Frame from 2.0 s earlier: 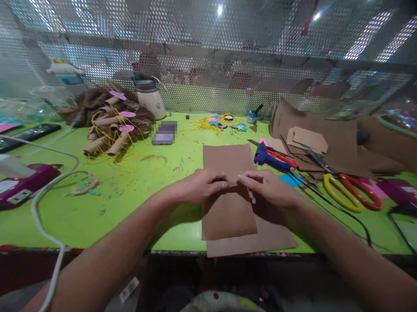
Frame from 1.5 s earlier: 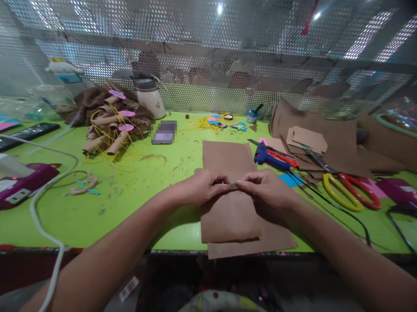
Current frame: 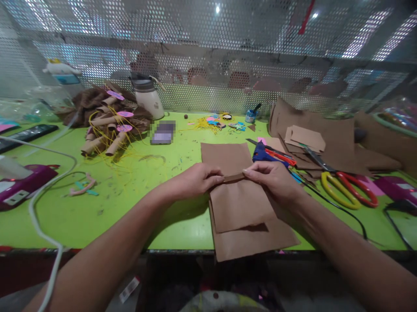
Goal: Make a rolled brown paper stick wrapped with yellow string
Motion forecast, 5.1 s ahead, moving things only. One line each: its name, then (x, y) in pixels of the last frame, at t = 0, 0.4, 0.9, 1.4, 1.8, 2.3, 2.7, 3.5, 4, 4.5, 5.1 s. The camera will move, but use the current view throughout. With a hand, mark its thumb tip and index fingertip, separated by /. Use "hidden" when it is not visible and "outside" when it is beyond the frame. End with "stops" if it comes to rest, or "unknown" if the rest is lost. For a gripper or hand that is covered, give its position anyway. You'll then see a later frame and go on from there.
small folded brown paper sheet: (240, 202) (246, 197) (258, 210) (243, 158) (254, 175) (246, 181) (220, 198) (221, 215) stops
large brown paper sheet: (238, 196) (241, 196) (247, 200) (241, 200) (241, 197) (241, 197) (230, 207) (230, 204) stops
left hand: (225, 179)/(221, 187) (226, 175)/(215, 186) (233, 182)/(226, 197) (222, 186)/(221, 186) (211, 168)/(208, 164) (202, 159)/(206, 161) (212, 156)/(213, 155) (226, 187)/(228, 187) (221, 190)/(222, 190) (216, 190)/(218, 194) (218, 192)/(216, 196)
right hand: (244, 173)/(246, 178) (253, 160)/(243, 158) (244, 184)/(233, 180) (258, 163)/(248, 154) (260, 167)/(252, 160) (248, 174)/(241, 169) (232, 183)/(224, 179) (231, 190)/(225, 190) (235, 194)/(230, 195) (238, 196)/(235, 198) (239, 198)/(239, 199)

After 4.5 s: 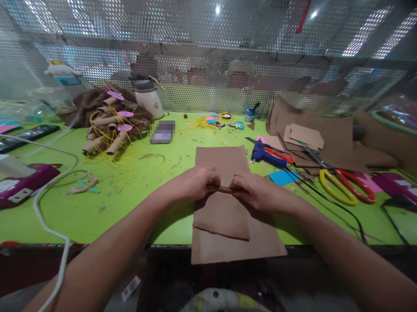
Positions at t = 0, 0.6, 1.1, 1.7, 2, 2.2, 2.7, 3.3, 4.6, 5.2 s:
small folded brown paper sheet: (222, 212) (221, 213) (224, 211) (219, 216) (221, 209) (221, 205) (223, 204) (222, 201) (221, 203) (226, 200)
left hand: (214, 188)/(216, 191) (217, 189)/(215, 193) (211, 190)/(214, 194) (213, 189)/(214, 194) (219, 182)/(212, 189) (223, 178)/(210, 192) (225, 183)/(222, 191) (225, 182)/(225, 186) (225, 188)/(221, 192) (217, 185)/(212, 193)
right hand: (236, 193)/(234, 195) (237, 195)/(237, 196) (244, 198)/(238, 200) (238, 198)/(239, 199) (238, 189)/(237, 193) (237, 187)/(233, 190) (239, 186)/(227, 174) (238, 174)/(232, 174) (231, 187)/(236, 193) (237, 180)/(239, 189)

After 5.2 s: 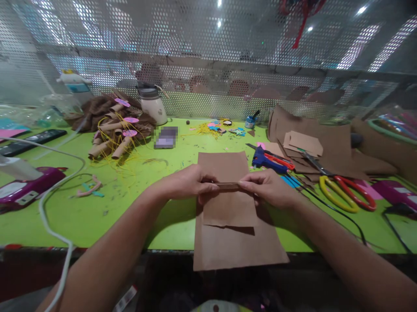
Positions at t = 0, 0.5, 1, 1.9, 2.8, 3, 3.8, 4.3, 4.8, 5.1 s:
small folded brown paper sheet: (229, 205) (231, 204) (243, 201) (230, 196) (231, 212) (232, 214) (231, 212) (230, 213) (223, 205) (224, 204)
left hand: (220, 190)/(214, 198) (221, 186)/(211, 196) (225, 181)/(222, 189) (233, 184)/(233, 188) (229, 196)/(228, 194) (229, 194)/(225, 197) (220, 195)/(222, 201) (223, 194)/(221, 199) (226, 181)/(216, 192) (229, 184)/(229, 193)
right hand: (239, 185)/(241, 194) (242, 182)/(248, 193) (255, 165)/(240, 168) (247, 192)/(240, 187) (232, 195)/(231, 196) (234, 197)/(235, 199) (252, 201)/(246, 204) (246, 199)/(246, 201) (237, 191)/(239, 196) (240, 186)/(235, 189)

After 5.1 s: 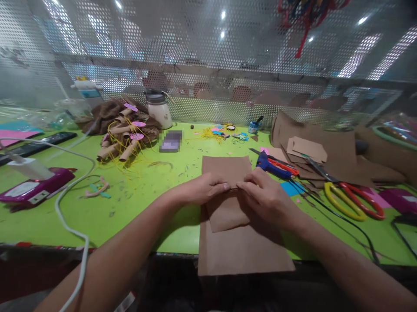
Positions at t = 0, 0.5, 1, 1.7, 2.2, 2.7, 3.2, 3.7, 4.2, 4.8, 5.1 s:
small folded brown paper sheet: (229, 208) (231, 202) (236, 204) (232, 205) (231, 206) (233, 208) (232, 209) (233, 211) (239, 193) (244, 184) (241, 211)
left hand: (234, 188)/(234, 197) (234, 185)/(230, 194) (236, 189)/(232, 194) (235, 194)/(230, 197) (230, 193)/(232, 195) (230, 193)/(223, 202) (228, 193)/(224, 200) (228, 191)/(222, 194) (227, 178)/(226, 185) (232, 192)/(236, 195) (227, 182)/(230, 187)
right hand: (245, 191)/(240, 193) (248, 186)/(241, 176) (243, 185)/(245, 195) (242, 188)/(243, 194) (241, 193)/(241, 197) (244, 192)/(246, 199) (239, 196)/(234, 199) (240, 193)/(244, 202) (255, 175)/(242, 169) (248, 190)/(240, 184) (245, 198)/(236, 198)

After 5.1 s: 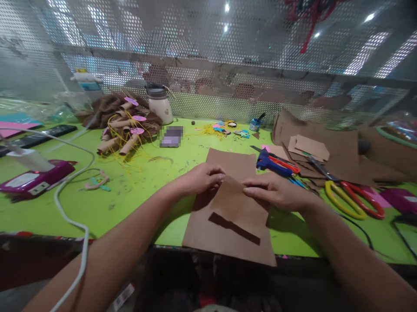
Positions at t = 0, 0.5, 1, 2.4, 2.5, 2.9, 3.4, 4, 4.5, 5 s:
small folded brown paper sheet: (240, 206) (230, 206) (230, 207) (231, 208) (231, 208) (226, 203) (226, 202) (235, 198) (238, 197) (238, 199)
left hand: (226, 178)/(229, 183) (228, 191)/(227, 193) (226, 190)/(222, 193) (221, 191)/(220, 196) (221, 192)/(219, 197) (222, 193)/(223, 191) (234, 183)/(232, 194) (235, 184)/(229, 194) (237, 184)/(234, 193) (237, 187)/(229, 193)
right hand: (245, 193)/(236, 194) (230, 195)/(230, 194) (231, 193)/(234, 197) (243, 199)/(241, 201) (240, 199)/(241, 200) (242, 191)/(236, 193) (243, 190)/(233, 186) (247, 174)/(243, 182) (244, 177)/(243, 187) (241, 183)/(245, 189)

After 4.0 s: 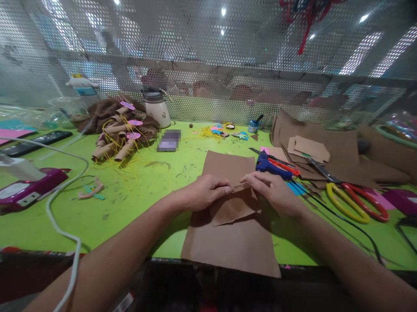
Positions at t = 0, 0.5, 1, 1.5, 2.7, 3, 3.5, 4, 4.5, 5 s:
small folded brown paper sheet: (235, 205) (238, 204) (238, 206) (237, 204) (243, 213) (235, 209) (232, 207) (233, 208) stops
large brown paper sheet: (231, 211) (231, 208) (232, 209) (236, 211) (242, 217) stops
left hand: (234, 191)/(229, 201) (237, 191)/(233, 199) (236, 194)/(228, 200) (234, 191)/(221, 198) (230, 182)/(229, 192) (230, 198)/(230, 196) (227, 196)/(228, 194) (231, 197)/(228, 197) (225, 195)/(227, 199) (221, 199)/(223, 204)
right hand: (246, 179)/(242, 187) (244, 182)/(243, 192) (241, 189)/(245, 195) (251, 181)/(247, 192) (240, 198)/(231, 197) (233, 197)/(229, 196) (238, 197)/(238, 198) (236, 197)/(239, 200) (247, 198)/(246, 201) (252, 202)/(248, 205)

